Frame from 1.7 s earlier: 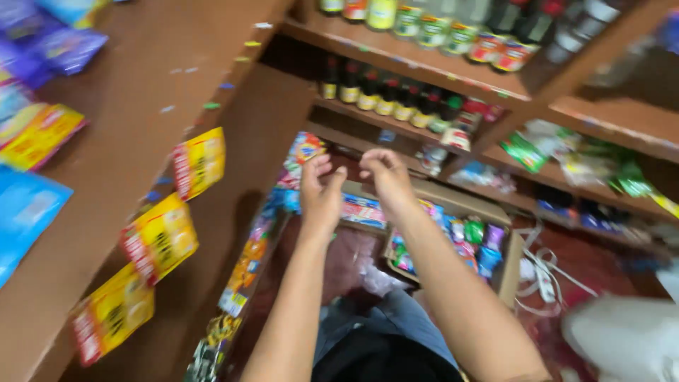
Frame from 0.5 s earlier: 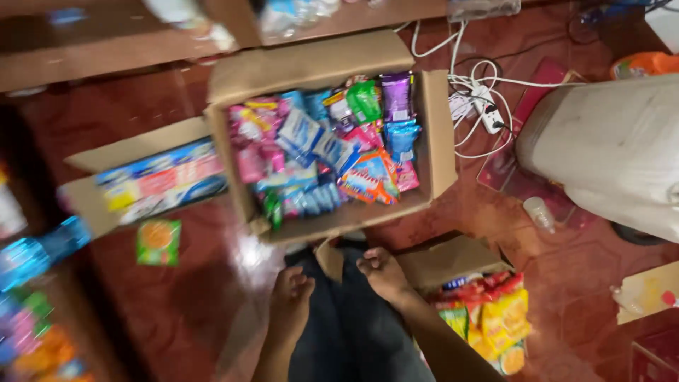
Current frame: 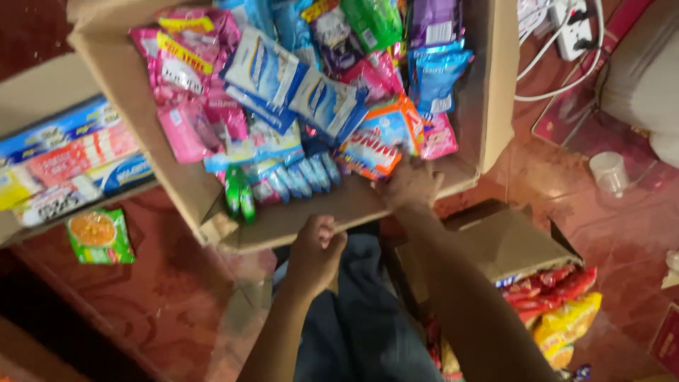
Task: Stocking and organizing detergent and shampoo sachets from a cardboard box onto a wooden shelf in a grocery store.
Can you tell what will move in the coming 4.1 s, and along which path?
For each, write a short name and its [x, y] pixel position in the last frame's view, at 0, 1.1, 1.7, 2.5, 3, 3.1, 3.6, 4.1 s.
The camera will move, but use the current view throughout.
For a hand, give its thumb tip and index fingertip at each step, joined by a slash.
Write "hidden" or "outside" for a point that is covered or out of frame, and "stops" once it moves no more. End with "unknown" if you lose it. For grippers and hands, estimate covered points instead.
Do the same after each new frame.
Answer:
orange Wings detergent sachet strip: [382, 138] [334, 228] [330, 229] [338, 240] [315, 256] [309, 254] [330, 247] [344, 252]
left hand: [342, 234]/[329, 220] [297, 231]/[312, 217] [292, 235]/[299, 227] [330, 247]/[335, 234] [293, 265]/[305, 254] [288, 262]/[294, 244] [315, 266]/[320, 240] [350, 278]/[326, 228]
right hand: [374, 184]/[399, 145] [380, 261]/[367, 230] [372, 236]/[368, 228] [374, 259]/[359, 239] [354, 208]/[347, 192] [348, 204]/[348, 196] [361, 205]/[339, 205] [346, 248]/[345, 213]

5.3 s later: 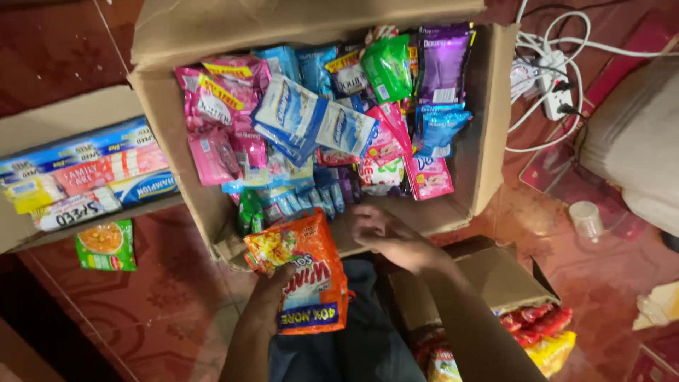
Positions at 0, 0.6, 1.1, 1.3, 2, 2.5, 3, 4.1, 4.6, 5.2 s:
orange Wings detergent sachet strip: [302, 273] [309, 290] [308, 269] [305, 273] outside hidden hidden hidden hidden hidden
pink Del sachet bundle: [388, 132] [386, 134] [369, 144] [363, 181] outside hidden hidden hidden hidden hidden
left hand: [294, 267]/[301, 257] [302, 282]/[300, 266] [302, 262]/[302, 247] [297, 265]/[297, 254] outside unknown
right hand: [357, 243]/[351, 220] [378, 165]/[396, 145] [368, 156]/[373, 144] [371, 194]/[368, 185] outside/[329, 367] unknown

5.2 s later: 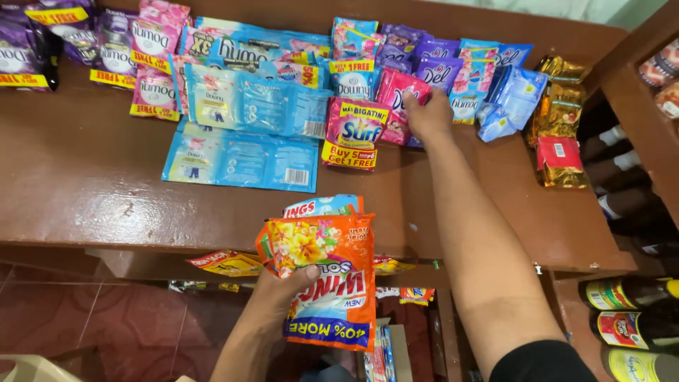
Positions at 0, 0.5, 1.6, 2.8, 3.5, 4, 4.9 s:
orange Wings detergent sachet strip: [324, 276] [349, 232] [379, 225] [83, 180] outside outside outside
left hand: [316, 269]/[319, 243] [347, 233]/[341, 197] [374, 230]/[342, 187] outside outside outside outside
right hand: [406, 95]/[422, 91] [398, 220]/[385, 190] [372, 238]/[385, 203] [20, 190]/[32, 164] outside outside outside

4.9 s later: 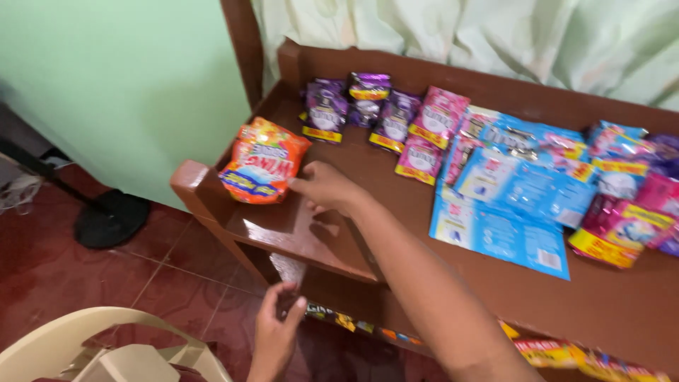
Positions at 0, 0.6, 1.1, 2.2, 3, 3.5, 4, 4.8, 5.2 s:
left hand: [303, 302]/[296, 286] [521, 326]/[513, 294] outside outside outside outside outside outside outside
right hand: [289, 182]/[298, 182] [568, 299]/[549, 280] outside outside outside outside outside outside outside

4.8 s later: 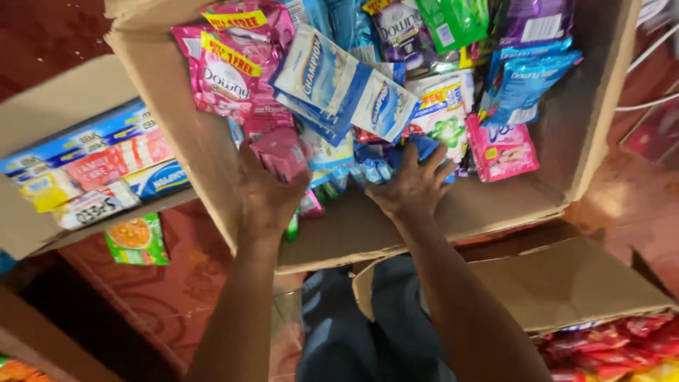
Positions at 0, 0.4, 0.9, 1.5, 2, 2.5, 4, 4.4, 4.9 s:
blue sachet bundle: [401, 161] [381, 234] outside hidden hidden hidden hidden hidden hidden
light pink sachet bundle: [279, 155] [257, 238] outside hidden hidden hidden hidden hidden hidden
left hand: [303, 169]/[261, 140] [307, 248]/[254, 210] outside unknown
right hand: [367, 191]/[411, 145] [370, 241]/[407, 200] outside unknown

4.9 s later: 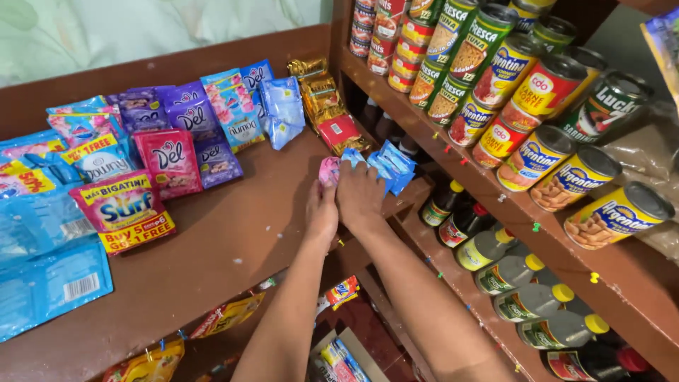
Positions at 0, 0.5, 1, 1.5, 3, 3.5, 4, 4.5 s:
blue sachet bundle: [384, 167] [370, 154] [372, 151] [370, 167] [277, 195] [277, 195] [277, 195] hidden
light pink sachet bundle: [330, 172] [340, 174] [345, 170] [338, 186] [234, 213] [234, 213] [234, 213] hidden
left hand: [326, 180]/[317, 178] [343, 193]/[321, 179] [357, 202]/[326, 175] [347, 207]/[321, 183] [342, 265]/[332, 246] [338, 330]/[331, 310] outside outside
right hand: [339, 183]/[345, 169] [373, 159]/[402, 135] [370, 163]/[395, 142] [374, 179]/[395, 148] [355, 247]/[372, 239] [349, 333]/[368, 325] outside outside

